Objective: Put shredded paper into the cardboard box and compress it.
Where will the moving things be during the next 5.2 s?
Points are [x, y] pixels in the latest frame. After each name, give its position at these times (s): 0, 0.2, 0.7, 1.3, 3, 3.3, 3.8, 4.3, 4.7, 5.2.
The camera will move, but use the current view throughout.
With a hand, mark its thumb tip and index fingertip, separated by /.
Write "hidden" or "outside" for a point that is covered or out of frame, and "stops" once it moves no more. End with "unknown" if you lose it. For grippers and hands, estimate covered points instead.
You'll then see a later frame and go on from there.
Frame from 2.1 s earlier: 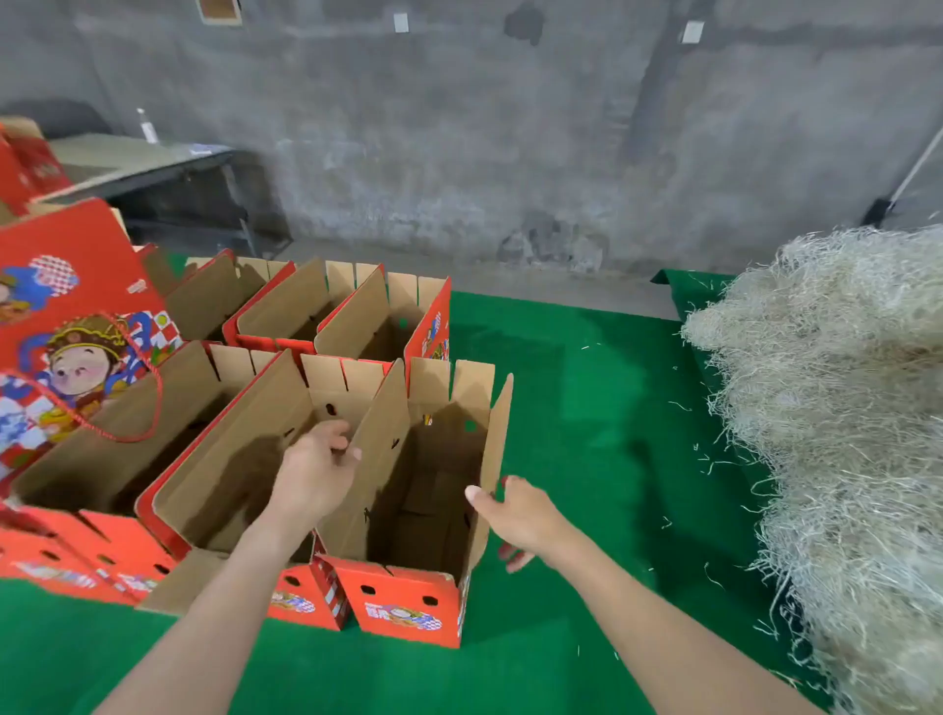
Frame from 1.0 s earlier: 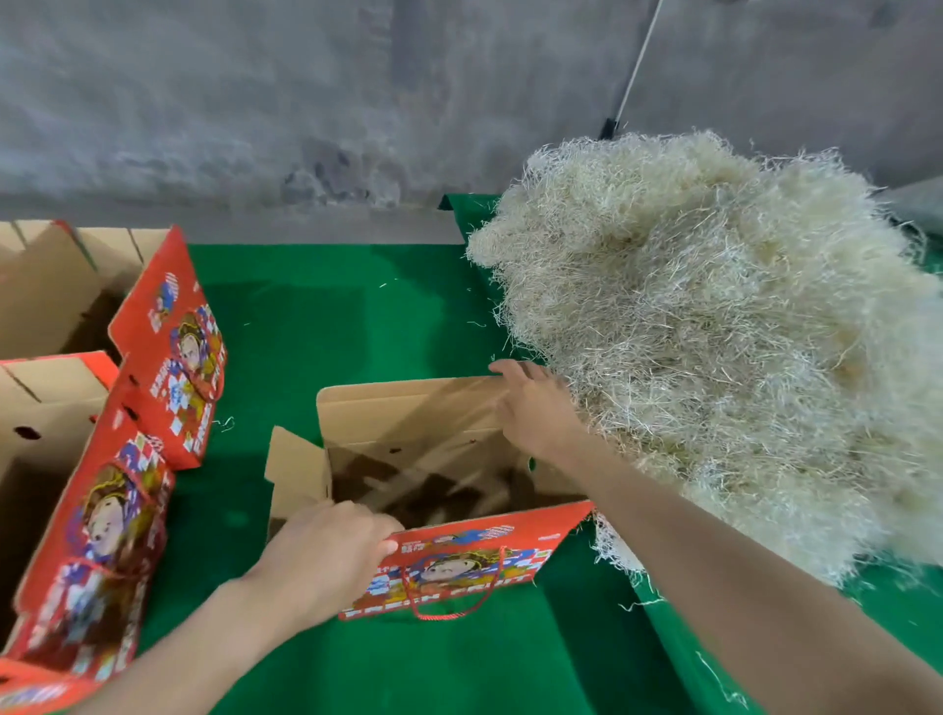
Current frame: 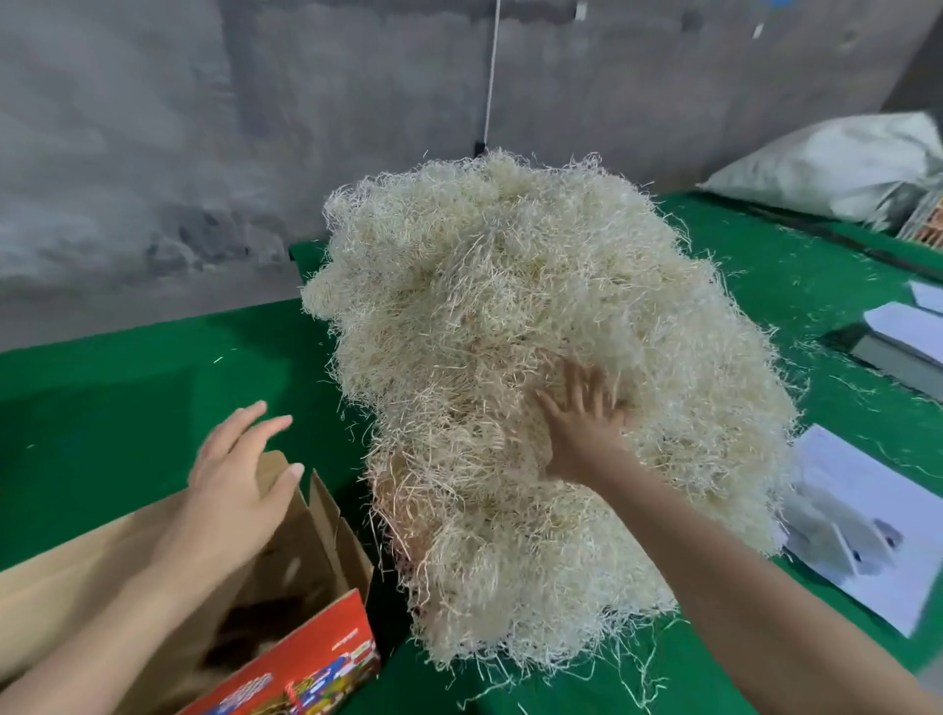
bunch of pale shredded paper: hidden [554, 359] [437, 331] [363, 343] [306, 183] [272, 189] [38, 371] [117, 615] [107, 636] [138, 613]
left hand: [292, 467]/[287, 420] [386, 440]/[380, 391] [439, 356]/[446, 317] [356, 346]/[322, 311] [268, 226]/[263, 220] [275, 234]/[274, 196] [5, 370]/[55, 379] [34, 592]/[84, 595] [79, 634]/[93, 622] [79, 640]/[114, 612]
right hand: [547, 457]/[532, 375] [545, 376]/[527, 337] [454, 359]/[441, 286] [442, 399]/[420, 272] [413, 378]/[409, 354] [427, 308]/[428, 231] [46, 422]/[39, 276] [131, 595]/[153, 547] [105, 688]/[197, 559] [192, 589]/[202, 504]

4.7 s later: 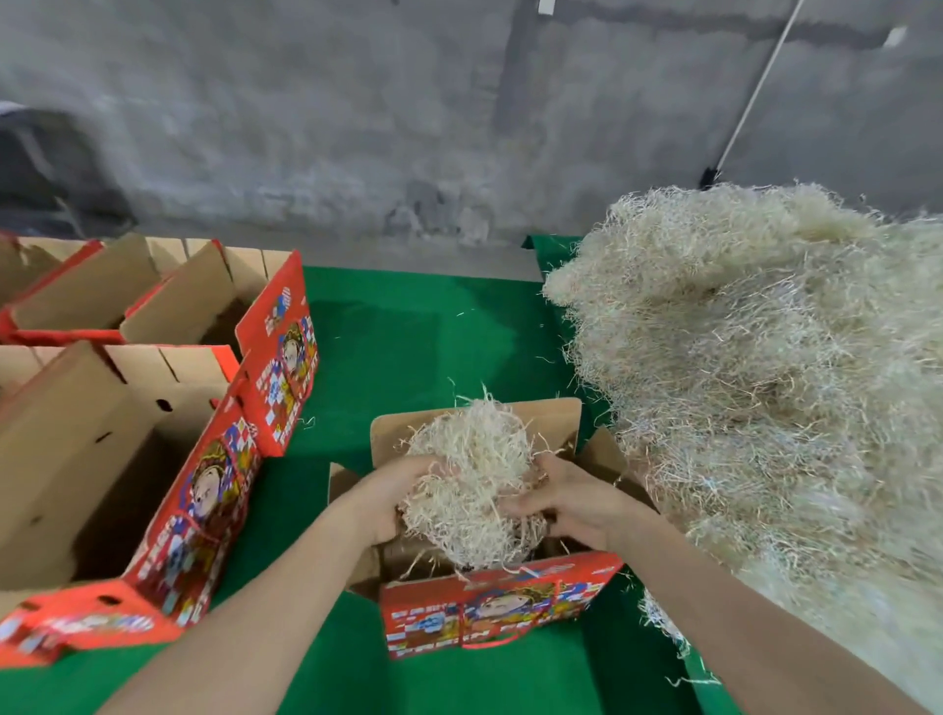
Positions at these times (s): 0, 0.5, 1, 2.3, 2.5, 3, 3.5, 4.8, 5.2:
bunch of pale shredded paper: [471, 484] [492, 478] [484, 475] [508, 484] [500, 478] [502, 498] [505, 479] [515, 475] [489, 483]
left hand: [464, 474]/[455, 471] [481, 476]/[468, 470] [459, 473]/[451, 470] [464, 472]/[439, 463] [450, 476]/[453, 468] [451, 500]/[408, 467] [456, 473]/[451, 467] [416, 475]/[427, 442] [458, 474]/[432, 464]
right hand: [496, 515]/[515, 459] [528, 477]/[532, 420] [540, 483]/[545, 476] [548, 464]/[558, 432] [554, 456]/[555, 440] [559, 490]/[558, 432] [548, 451]/[535, 456] [551, 473]/[558, 445] [546, 459]/[526, 441]

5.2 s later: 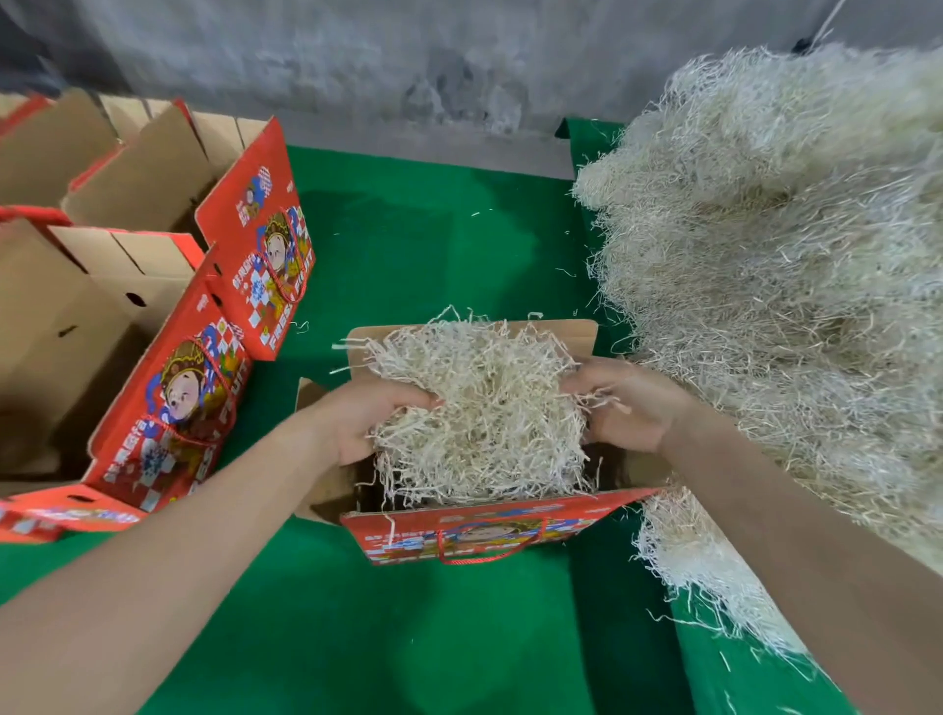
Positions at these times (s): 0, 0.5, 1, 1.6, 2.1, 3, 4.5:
bunch of pale shredded paper: [479, 413] [483, 420] [496, 430] [476, 431] [473, 442] [454, 443] [469, 453]
left hand: [444, 400]/[419, 385] [473, 415]/[451, 412] [469, 424]/[421, 413] [416, 468]/[413, 471] [437, 456]/[466, 458] [392, 507]/[405, 484] [418, 462]/[428, 438]
right hand: [544, 395]/[526, 369] [513, 426]/[518, 371] [555, 421]/[530, 390] [538, 435]/[543, 441] [512, 464]/[505, 465] [460, 522]/[447, 510] [516, 462]/[503, 465]

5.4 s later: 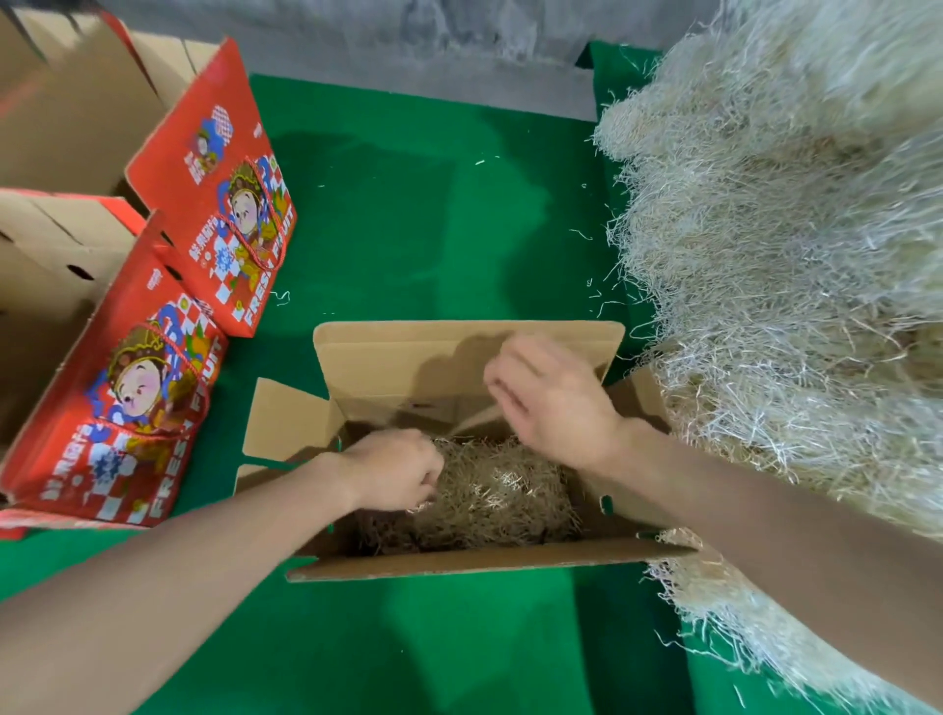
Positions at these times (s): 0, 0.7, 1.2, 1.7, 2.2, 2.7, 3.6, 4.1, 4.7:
red cardboard fruit box: [469, 464] [486, 399] [488, 397] [481, 343] [530, 198] [570, 125] stops
red cardboard fruit box: [91, 361] [91, 361] [91, 361] [91, 361] [91, 361] [91, 361] [47, 391] [165, 412] [467, 471]
bunch of pale shredded paper: [474, 498] [502, 557] [502, 557] [502, 557] [502, 557] [502, 557] hidden hidden hidden
left hand: [432, 484]/[423, 487] [442, 414]/[442, 413] [394, 395]/[412, 346] [399, 358]/[422, 317] [491, 201]/[501, 154] [378, 158]/[370, 119] outside outside [288, 397]/[295, 330]
right hand: [503, 379]/[491, 373] [578, 336]/[591, 333] [504, 468]/[515, 404] [470, 401]/[476, 396] [539, 246]/[532, 238] [586, 168]/[574, 148] [54, 338]/[28, 301] [179, 351]/[167, 281] [538, 379]/[523, 377]

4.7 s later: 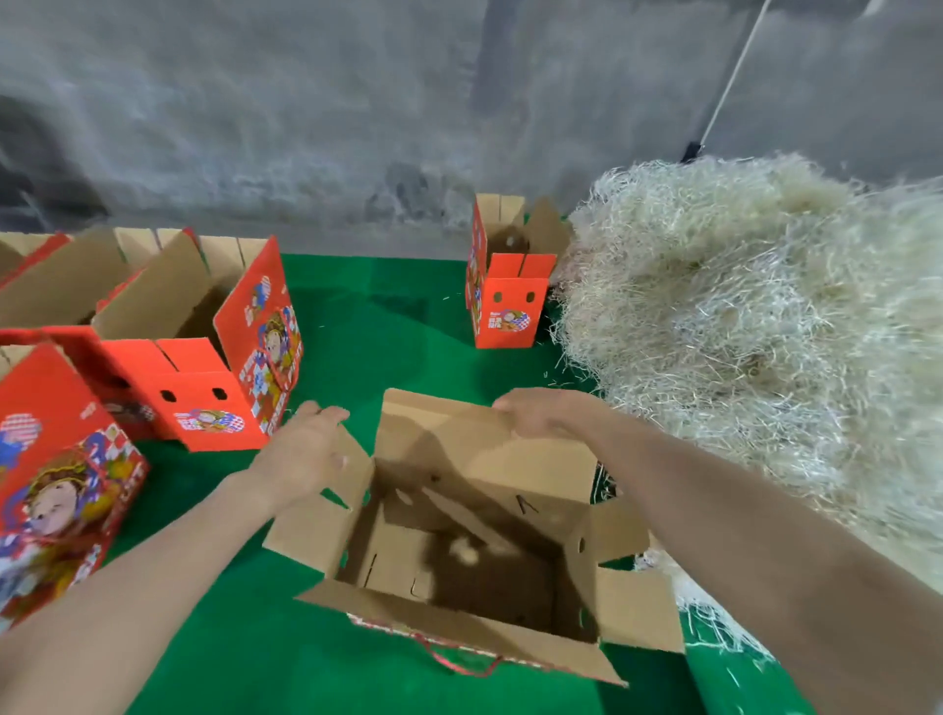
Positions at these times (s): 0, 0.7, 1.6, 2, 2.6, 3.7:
red cardboard fruit box: [471, 538] [494, 535] [465, 483] stops
bunch of pale shredded paper: hidden hidden hidden [806, 390] [773, 367] [760, 296]
left hand: [337, 460]/[339, 412] [379, 557]/[376, 470] [664, 454]/[653, 391] [793, 428]/[763, 349] [751, 390]/[707, 338] [729, 263]/[751, 255]
right hand: [518, 425]/[507, 429] [524, 481]/[499, 428] [801, 474]/[845, 373] [868, 401]/[836, 364] [893, 442]/[865, 328] [900, 372]/[873, 353]

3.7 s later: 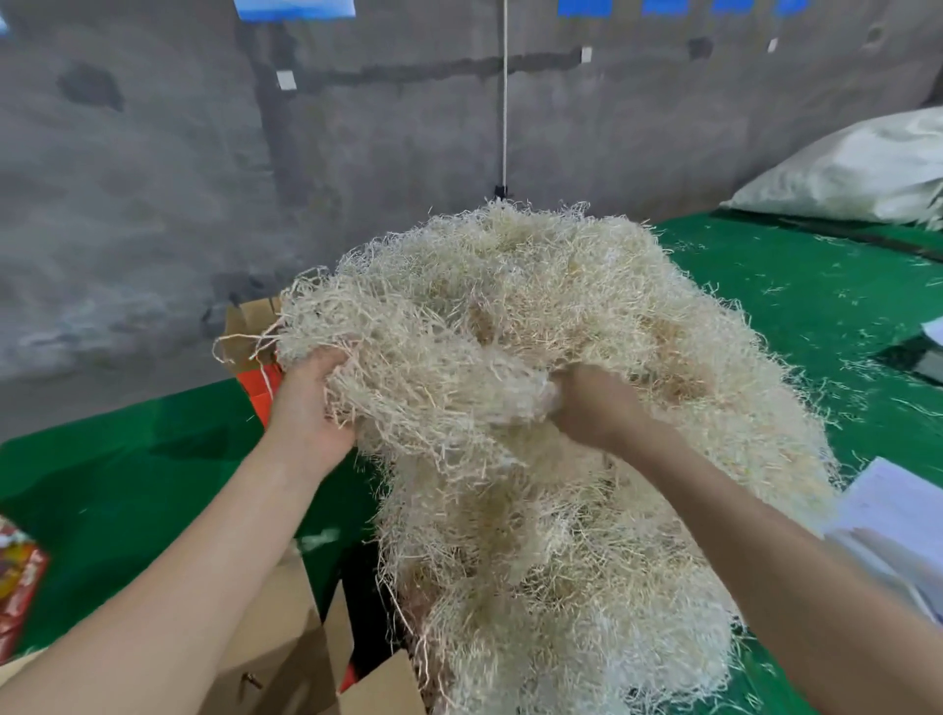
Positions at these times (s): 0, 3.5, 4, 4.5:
bunch of pale shredded paper: [405, 376] [129, 375] [77, 576] outside
left hand: [350, 358]/[351, 350] [76, 355]/[142, 360] unknown
right hand: [568, 401]/[551, 385] [537, 414]/[524, 404] unknown

